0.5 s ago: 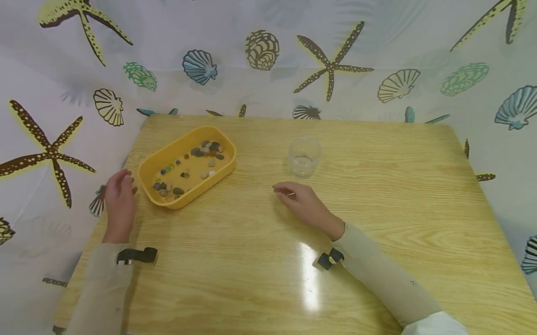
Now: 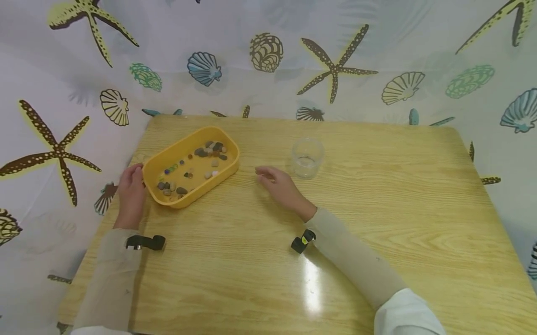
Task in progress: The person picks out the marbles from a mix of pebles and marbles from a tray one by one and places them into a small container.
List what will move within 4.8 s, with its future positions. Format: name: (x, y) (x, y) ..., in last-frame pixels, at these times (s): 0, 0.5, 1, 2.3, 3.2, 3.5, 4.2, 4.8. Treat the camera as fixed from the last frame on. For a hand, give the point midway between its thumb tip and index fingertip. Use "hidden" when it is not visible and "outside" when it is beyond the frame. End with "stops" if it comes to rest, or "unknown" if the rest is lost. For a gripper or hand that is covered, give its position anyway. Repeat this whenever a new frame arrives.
yellow plastic tray: (191, 167) (193, 167) (193, 167) (207, 175) (232, 191) (239, 196) (249, 205) (263, 215)
left hand: (147, 165) (151, 160) (153, 160) (167, 164) (191, 174) (198, 176) (212, 180) (227, 184)
right hand: (259, 172) (245, 156) (239, 150) (252, 165) (277, 190) (284, 196) (297, 211) (310, 197)

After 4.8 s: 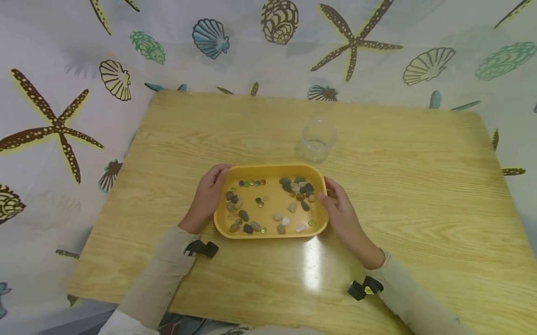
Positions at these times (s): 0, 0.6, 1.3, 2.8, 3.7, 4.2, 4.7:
yellow plastic tray: (271, 201) (288, 205) (303, 201) stops
left hand: (234, 168) (252, 168) (269, 162) (272, 161) (270, 164) stops
right hand: (321, 184) (333, 179) (348, 178) (351, 175) (327, 192) stops

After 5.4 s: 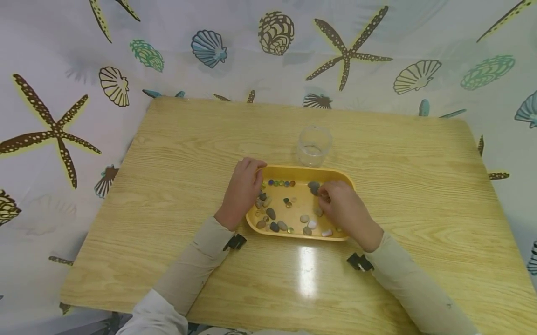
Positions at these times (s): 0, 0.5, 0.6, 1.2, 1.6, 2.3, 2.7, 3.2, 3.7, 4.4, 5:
pale glass marble: hidden (319, 189) (319, 186) (327, 167) (330, 152) (325, 146) (324, 146) hidden hidden hidden hidden
right hand: (318, 196) (318, 188) (318, 187) (326, 167) (328, 154) (323, 149) (323, 147) (324, 148) (330, 156) (309, 201) (295, 223)

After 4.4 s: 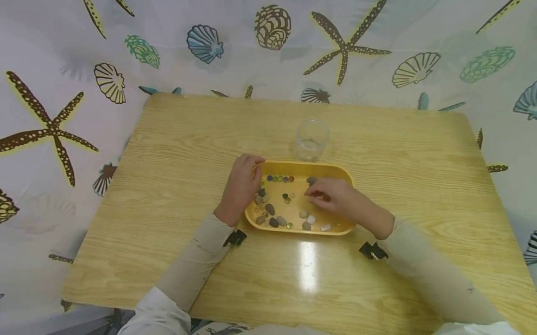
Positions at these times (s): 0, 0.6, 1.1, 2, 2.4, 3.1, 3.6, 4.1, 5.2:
yellow-green glass marble: (289, 225) (289, 225) (288, 225) (287, 224) (292, 209) (309, 181) (323, 156) (323, 141) (325, 141)
right hand: (308, 197) (293, 219) (289, 224) (288, 221) (294, 210) (314, 181) (322, 158) (322, 144) (325, 142)

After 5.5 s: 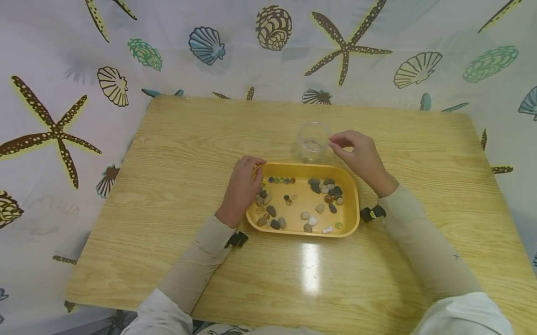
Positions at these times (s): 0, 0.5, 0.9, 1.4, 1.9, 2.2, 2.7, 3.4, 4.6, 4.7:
yellow-green glass marble: (319, 147) (305, 158) stops
right hand: (328, 145) (327, 153) (319, 168) (309, 187) (297, 196) (292, 199) (289, 201) (288, 203) (288, 195) (288, 194)

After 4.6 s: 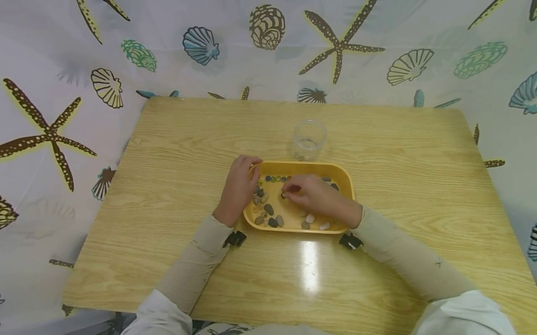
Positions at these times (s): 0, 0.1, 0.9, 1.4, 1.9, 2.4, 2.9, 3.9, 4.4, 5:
dark amber glass marble: (284, 192) (284, 191) (309, 163) (322, 142) (319, 139) (313, 139) (302, 138) stops
right hand: (285, 193) (285, 192) (308, 167) (322, 146) (317, 142) (313, 143) (314, 143) (329, 155) (324, 165) (325, 162)

